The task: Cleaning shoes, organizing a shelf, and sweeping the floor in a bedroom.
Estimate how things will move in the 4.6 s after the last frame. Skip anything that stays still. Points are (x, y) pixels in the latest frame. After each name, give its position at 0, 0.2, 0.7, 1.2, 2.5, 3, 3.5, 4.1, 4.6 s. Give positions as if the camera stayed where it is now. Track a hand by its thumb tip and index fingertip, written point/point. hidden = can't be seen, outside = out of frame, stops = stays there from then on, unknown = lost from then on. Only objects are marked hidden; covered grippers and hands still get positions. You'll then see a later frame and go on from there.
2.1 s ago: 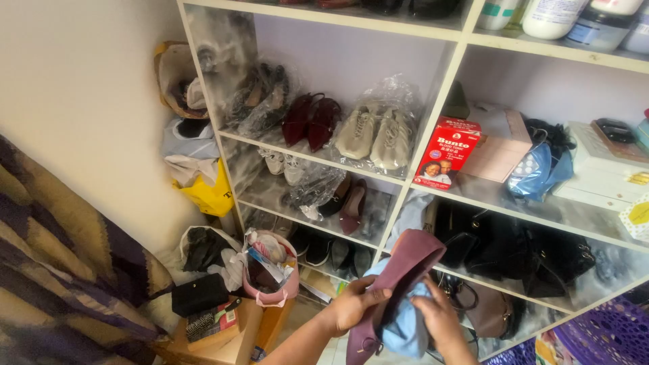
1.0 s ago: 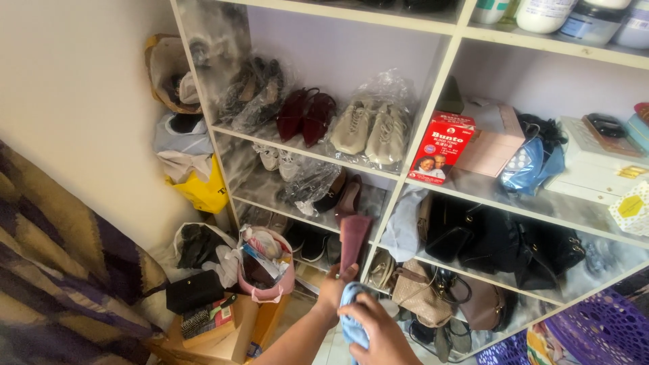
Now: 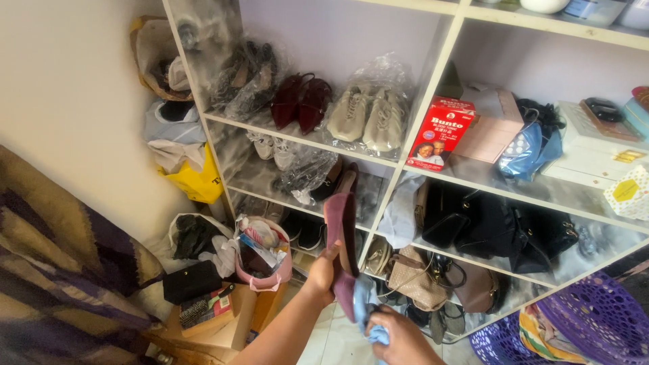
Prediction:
mauve pointed flat shoe: (342, 253) (350, 268) (350, 275) (361, 221) (378, 195) stops
mauve pointed flat shoe: (347, 181) (347, 181) (347, 181) (347, 181) (355, 175) (357, 195) (340, 230) (314, 229) (314, 235)
light blue cloth: (369, 314) (385, 338) (362, 362) (348, 289) (353, 228) (352, 261) (356, 312) (395, 273) (425, 273)
left hand: (336, 243)/(347, 244) (343, 253)/(360, 264) (340, 262)/(360, 270) (354, 235)/(345, 231) (343, 241)/(339, 238) (331, 239)/(329, 241) (343, 263)/(340, 271) (320, 248)/(312, 243) (320, 246)/(306, 238)
right hand: (375, 349)/(370, 338) (388, 318)/(387, 304) (370, 324)/(359, 321) (356, 257)/(355, 262) (350, 208)/(362, 188) (352, 237)/(358, 228) (346, 298)/(344, 277) (398, 251)/(397, 240) (423, 250)/(426, 235)

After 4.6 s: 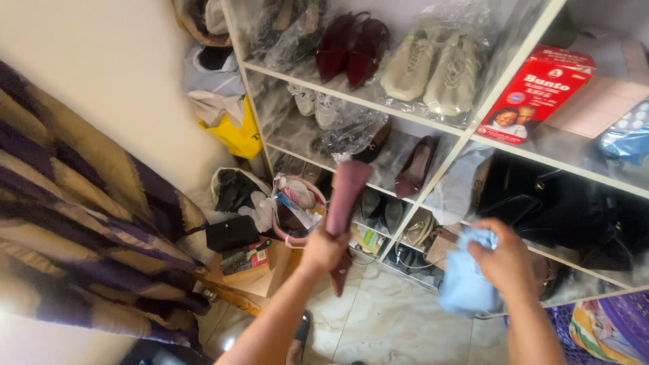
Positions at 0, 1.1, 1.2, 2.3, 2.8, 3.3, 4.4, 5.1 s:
mauve pointed flat shoe: (343, 223) (407, 256) (402, 249) (367, 192) (368, 207) (401, 241) (377, 264) (389, 237)
light blue cloth: (467, 276) (447, 293) (434, 292) (375, 265) (408, 282) (393, 303) (393, 283) (420, 272)
left hand: (349, 234)/(335, 221) (398, 275)/(398, 258) (397, 260)/(397, 249) (345, 214)/(362, 215) (343, 201)/(359, 205) (382, 237)/(383, 244) (370, 237)/(374, 257) (382, 249)/(366, 238)
right hand: (468, 250)/(473, 233) (447, 236)/(433, 223) (440, 237)/(429, 223) (376, 270)/(381, 225) (414, 269)/(420, 254) (381, 293)/(369, 275) (404, 272)/(397, 238) (429, 262)/(436, 248)

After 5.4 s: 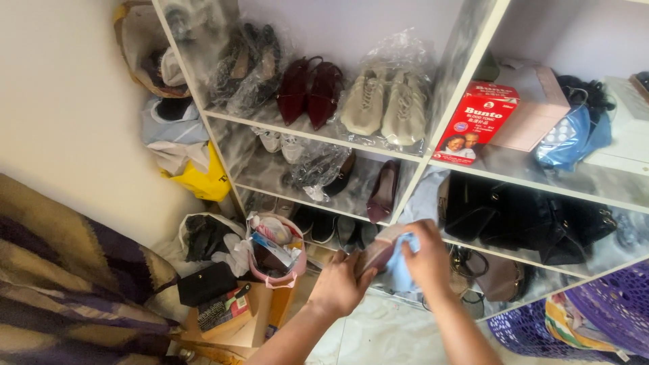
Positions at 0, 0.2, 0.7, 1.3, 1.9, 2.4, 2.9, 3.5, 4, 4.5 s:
mauve pointed flat shoe: (375, 253) (389, 256) (366, 233) (323, 221) (352, 223) (357, 189) (371, 168) (368, 173) (364, 184) (364, 184)
light blue cloth: (403, 264) (435, 269) (386, 302) (362, 324) (361, 310) (360, 249) (371, 229) (374, 221) (364, 224) (357, 224)
black loafer with gold buckle: (341, 175) (341, 175) (341, 175) (341, 175) (341, 175) (341, 175) (341, 175) (341, 175) (363, 117) (366, 104)
left hand: (372, 271)/(359, 253) (372, 275)/(361, 255) (353, 231)/(350, 228) (304, 216)/(320, 220) (340, 223)/(326, 220) (356, 214)/(341, 205) (362, 195)/(361, 189) (358, 192)/(357, 175) (347, 181)/(336, 175) (348, 167)/(347, 171)
right hand: (402, 243)/(404, 230) (441, 238)/(440, 225) (394, 274)/(380, 264) (343, 317)/(348, 306) (359, 264)/(355, 263) (361, 208)/(357, 215) (367, 202)/(370, 200) (371, 198)/(369, 188) (371, 200)/(369, 185) (366, 201)/(364, 189)

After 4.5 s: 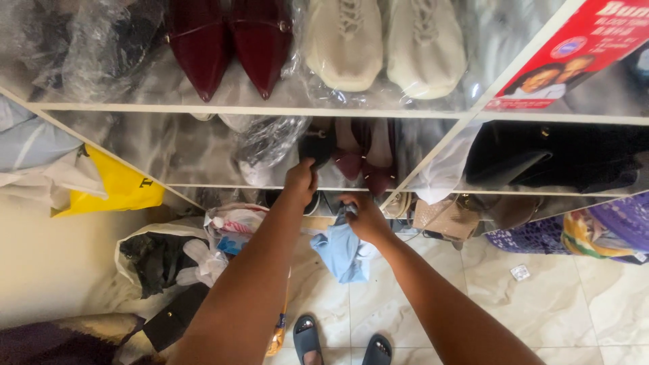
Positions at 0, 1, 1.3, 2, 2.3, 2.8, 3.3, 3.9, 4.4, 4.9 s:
light blue cloth: (343, 250) (366, 339) outside (386, 331) (445, 295) (359, 329) outside outside outside outside
black loafer with gold buckle: (316, 145) (334, 262) (313, 288) outside outside (317, 361) (277, 351) outside (205, 364) outside
left hand: (311, 158)/(312, 165) (328, 284)/(328, 277) (313, 319)/(298, 297) outside/(305, 360) outside outside outside/(236, 352) outside/(192, 360) outside/(202, 336) outside/(138, 363)
right hand: (347, 213)/(341, 197) (350, 290)/(364, 263) (366, 311)/(365, 291) (390, 298)/(398, 270) (495, 274)/(484, 252) (348, 339)/(358, 282) (335, 357)/(330, 336) outside/(341, 355) outside (348, 364)/(335, 327)

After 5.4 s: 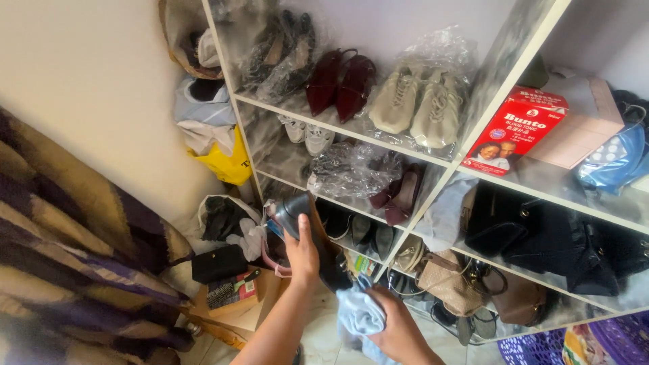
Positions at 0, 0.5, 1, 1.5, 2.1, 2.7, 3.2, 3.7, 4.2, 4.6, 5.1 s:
light blue cloth: (361, 319) (376, 332) (350, 325) (361, 267) (358, 231) (372, 203) (330, 210) (385, 208) (399, 211) (400, 228) (377, 221)
black loafer with gold buckle: (314, 241) (334, 251) (355, 263) (377, 213) (373, 181) (341, 183) stops
black loafer with gold buckle: hidden hidden hidden hidden hidden (322, 125) (322, 125) (322, 125) (355, 161) (349, 164) (318, 165)
crumpled clear plastic bag: (354, 171) (354, 171) (354, 171) (354, 171) (317, 94) (299, 97) (309, 111) (366, 141) (394, 149) (401, 171) (375, 169)
left hand: (300, 218)/(299, 213) (297, 215)/(319, 221) (329, 225)/(357, 238) (358, 198)/(353, 180) (316, 143)/(312, 133) (289, 132)/(283, 122) (320, 175)/(315, 169) (341, 155)/(339, 142) (354, 169)/(354, 167) (353, 181)/(343, 168) (310, 174)/(306, 181)
right hand: (356, 328)/(357, 297) (376, 317)/(378, 299) (369, 294)/(363, 292) (378, 236)/(375, 241) (373, 197)/(373, 206) (379, 186)/(382, 195) (318, 203)/(346, 173) (402, 189)/(416, 191) (417, 188)/(430, 191) (422, 200)/(424, 219) (395, 197)/(391, 208)

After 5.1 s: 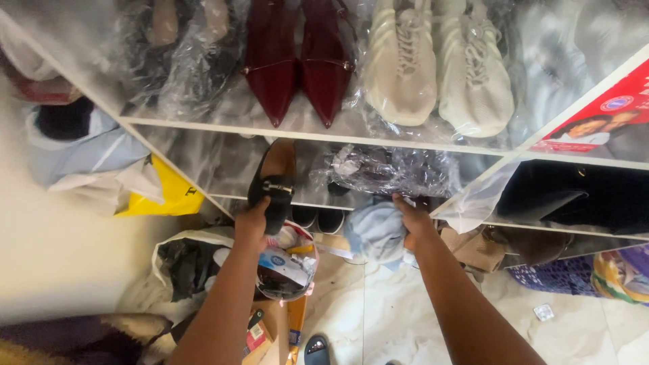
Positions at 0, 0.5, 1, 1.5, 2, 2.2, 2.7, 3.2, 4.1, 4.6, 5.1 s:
light blue cloth: (377, 232) (377, 263) (359, 327) outside outside (448, 345) (424, 307) (386, 353) (419, 269) (414, 224) (436, 287)
black loafer with gold buckle: (274, 185) (276, 271) (363, 296) (372, 334) outside outside outside (366, 315) (297, 267) (279, 193) (299, 169)
crumpled clear plastic bag: (390, 170) (390, 170) (390, 170) (390, 170) (390, 170) (390, 170) (390, 170) (390, 170) (390, 170) (390, 170) (385, 229)
left hand: (266, 196)/(261, 201) (272, 285)/(270, 273) (325, 311)/(341, 296) (341, 338)/(334, 311) outside/(380, 364) outside outside/(379, 337) (336, 337)/(322, 304) (300, 291)/(270, 276) (276, 221)/(247, 213) (303, 185)/(273, 169)
right hand: (394, 195)/(389, 207) (386, 241)/(384, 240) (353, 316)/(365, 289) outside/(369, 363) (419, 321)/(403, 313) (445, 296)/(435, 287) (423, 282)/(413, 272) (377, 356)/(380, 331) (419, 249)/(447, 226) (441, 190)/(448, 185) (461, 250)/(465, 247)

